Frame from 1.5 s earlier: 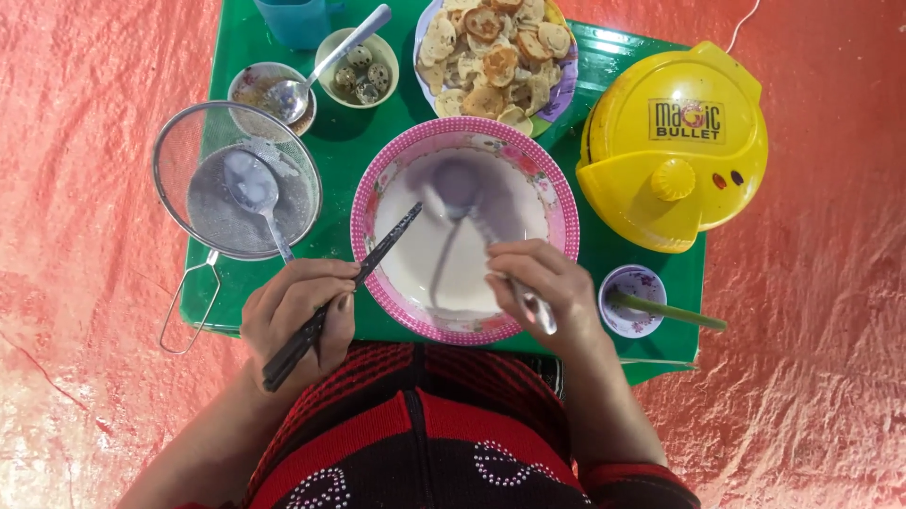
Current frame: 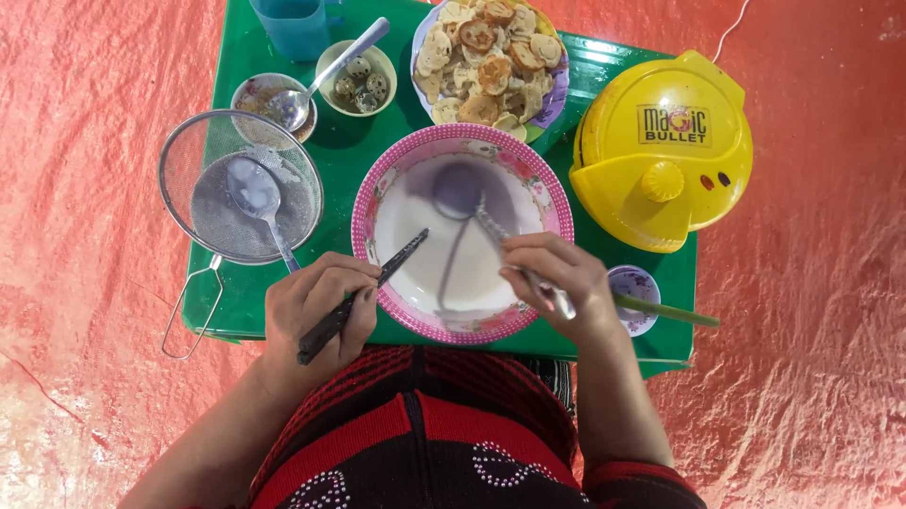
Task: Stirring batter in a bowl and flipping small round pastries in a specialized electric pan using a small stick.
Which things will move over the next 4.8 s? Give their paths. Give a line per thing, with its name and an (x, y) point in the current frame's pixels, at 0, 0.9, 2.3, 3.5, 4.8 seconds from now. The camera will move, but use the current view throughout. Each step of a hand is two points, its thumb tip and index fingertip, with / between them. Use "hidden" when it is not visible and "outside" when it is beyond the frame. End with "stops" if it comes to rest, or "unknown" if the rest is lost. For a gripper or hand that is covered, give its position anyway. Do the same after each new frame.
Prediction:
metal ladle: (503, 240) (543, 263) (501, 303) (522, 260) (498, 302)
pair of black chopsticks: (362, 294) (363, 307) (371, 343) (379, 313) (354, 300)
left hand: (369, 282)/(370, 292) (366, 302)/(372, 305) (380, 342)/(383, 347) (383, 312)/(392, 313) (356, 292)/(365, 295)
right hand: (510, 266)/(509, 263) (542, 276)/(546, 276) (507, 318)/(508, 322) (525, 283)/(526, 269) (494, 319)/(495, 317)

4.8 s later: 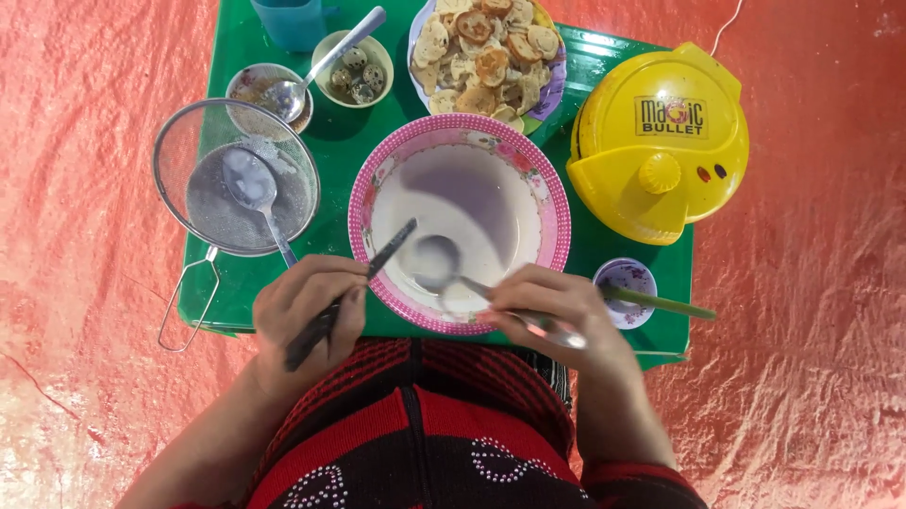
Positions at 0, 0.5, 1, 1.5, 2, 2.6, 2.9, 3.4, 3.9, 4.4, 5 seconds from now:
metal ladle: (495, 296) (537, 278) (522, 252) (537, 286) (555, 247) (531, 282) (503, 249) (485, 266) (531, 304) (524, 248) (511, 229)
pair of black chopsticks: (353, 291) (366, 298) (338, 285) (340, 293) (365, 307) (362, 289) (353, 278) (359, 277) (379, 291) (346, 277) (356, 294)
left hand: (355, 284)/(364, 287) (371, 295)/(379, 298) (336, 284)/(345, 279) (337, 293)/(344, 288) (370, 303)/(379, 303) (368, 286)/(376, 289) (355, 278)/(364, 276) (361, 279)/(370, 274) (381, 290)/(391, 293) (350, 276)/(360, 274) (361, 297)/(367, 292)
right hand: (491, 313)/(492, 311) (534, 292)/(537, 296) (519, 275)/(511, 273) (553, 289)/(540, 287) (574, 299)/(568, 293) (534, 298)/(534, 294) (505, 273)/(504, 264) (491, 295)/(489, 287) (524, 320)/(523, 322) (521, 272)/(518, 269) (504, 255)/(501, 252)

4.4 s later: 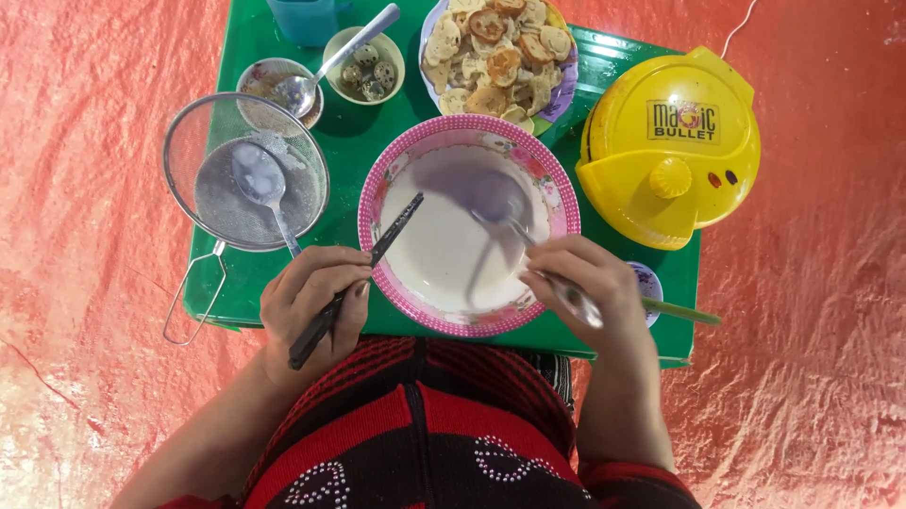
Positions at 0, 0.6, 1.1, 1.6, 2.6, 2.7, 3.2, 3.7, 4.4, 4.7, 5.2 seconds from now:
metal ladle: (534, 250) (522, 231) (552, 259) (501, 302) (520, 226) (522, 228) (529, 282) (552, 280) (553, 294) (521, 238) (542, 248)
pair of black chopsticks: (357, 279) (366, 295) (366, 277) (358, 283) (380, 307) (380, 302) (374, 279) (388, 291) (383, 291) (414, 295) (426, 323)
left hand: (361, 277)/(370, 275) (371, 298)/(376, 293) (371, 275)/(377, 276) (357, 279)/(365, 280) (383, 306)/(391, 306) (382, 301)/(387, 298) (383, 278)/(386, 273) (399, 287)/(406, 287) (391, 284)/(402, 282) (414, 304)/(420, 302) (426, 326)/(435, 327)
right hand: (530, 274)/(527, 272) (514, 257)/(511, 254) (547, 285)/(544, 285) (501, 330)/(491, 320) (501, 271)/(495, 270) (508, 274)/(502, 277) (535, 323)/(530, 314) (558, 300)/(555, 284) (573, 302)/(565, 279) (535, 256)/(522, 241) (555, 273)/(543, 255)

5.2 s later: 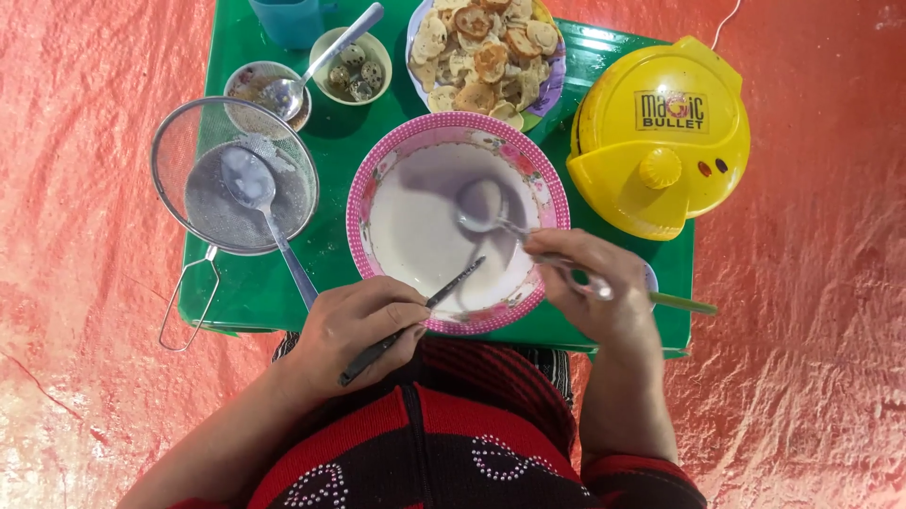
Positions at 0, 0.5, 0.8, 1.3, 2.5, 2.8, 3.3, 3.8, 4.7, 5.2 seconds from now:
metal ladle: (531, 239) (548, 250) (496, 291) (532, 287) (528, 273) (468, 259) (519, 226) (526, 259) (470, 252) (520, 211)
pair of black chopsticks: (415, 318) (377, 278) (366, 267) (347, 279) (340, 280) (334, 288) (358, 301) (369, 290) (337, 290) (366, 294)
left hand: (415, 321)/(424, 322) (381, 286)/(386, 286) (370, 267)/(376, 267) (352, 272)/(356, 270) (341, 272)/(349, 275) (333, 284)/(337, 281) (359, 300)/(366, 299) (371, 289)/(382, 291) (333, 294)/(341, 289) (364, 296)/(370, 293)
right hand: (544, 264)/(531, 246) (561, 264)/(553, 238) (511, 304)/(498, 289) (543, 297)/(531, 288) (533, 298)/(515, 282) (480, 279)/(466, 263) (522, 268)/(501, 268) (537, 285)/(528, 271) (488, 258)/(471, 253) (527, 255)/(516, 245)

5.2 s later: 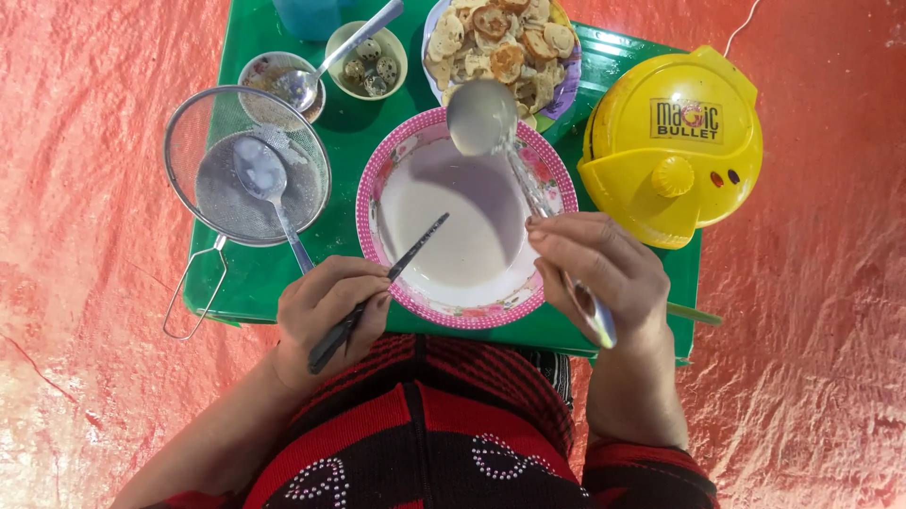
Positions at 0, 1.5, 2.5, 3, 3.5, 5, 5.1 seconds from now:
metal ladle: (541, 212) (562, 279) (521, 234) (557, 256) (497, 264) (569, 292) (573, 273)
pair of black chopsticks: (381, 288) (383, 283) (402, 306) (370, 284) (395, 324) (372, 271) (372, 271)
left hand: (379, 290)/(384, 287) (384, 280)/(390, 282) (405, 309)/(407, 311) (373, 281)/(376, 286) (399, 321)/(404, 329) (375, 268)/(378, 271) (373, 269)/(376, 272)
right hand: (544, 257)/(536, 246) (580, 289)/(569, 280) (521, 262)/(512, 248) (568, 289)/(555, 270) (512, 290)/(507, 271) (595, 297)/(595, 286) (586, 288)/(590, 277)

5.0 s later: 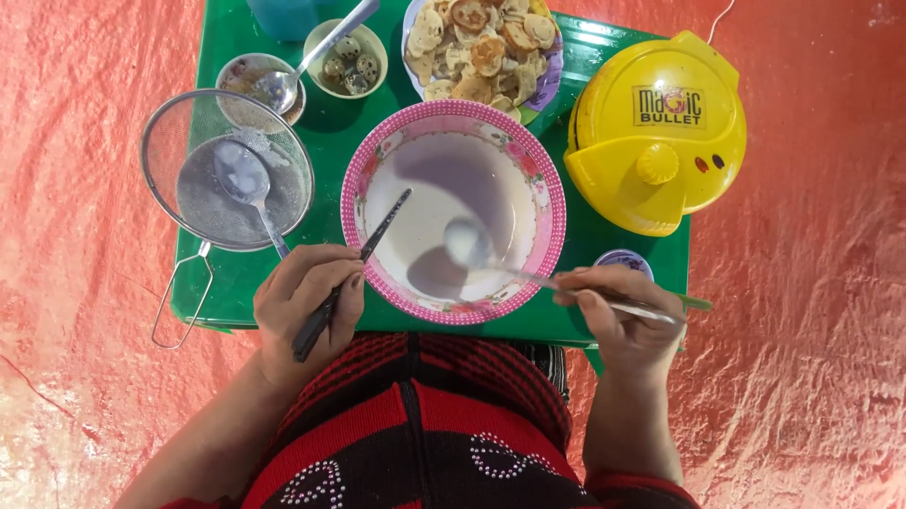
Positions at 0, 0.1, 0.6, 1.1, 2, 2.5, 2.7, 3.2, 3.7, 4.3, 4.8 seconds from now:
metal ladle: (555, 284) (559, 266) (528, 286) (502, 214) (506, 265) (526, 277) (527, 281) (495, 237) (519, 282) (481, 268) (510, 264)
pair of black chopsticks: (354, 271) (354, 272) (342, 274) (327, 291) (346, 285) (361, 291) (366, 283) (342, 284) (343, 278) (381, 328) (385, 332)
left hand: (357, 269)/(360, 272) (355, 270)/(359, 273) (338, 276)/(348, 274) (322, 300)/(326, 295) (344, 287)/(348, 282) (362, 295)/(368, 290) (370, 284)/(373, 281) (343, 279)/(348, 282) (342, 276)/(349, 279) (387, 329)/(395, 331) (392, 333)/(400, 335)
right hand: (580, 289)/(581, 277) (572, 280)/(575, 268) (533, 307)/(517, 304) (508, 252)/(496, 247) (512, 295)/(507, 284) (538, 299)/(529, 280) (550, 305)/(536, 282) (508, 266)/(495, 249) (540, 305)/(522, 286) (502, 287)/(483, 276) (543, 284)/(520, 268)

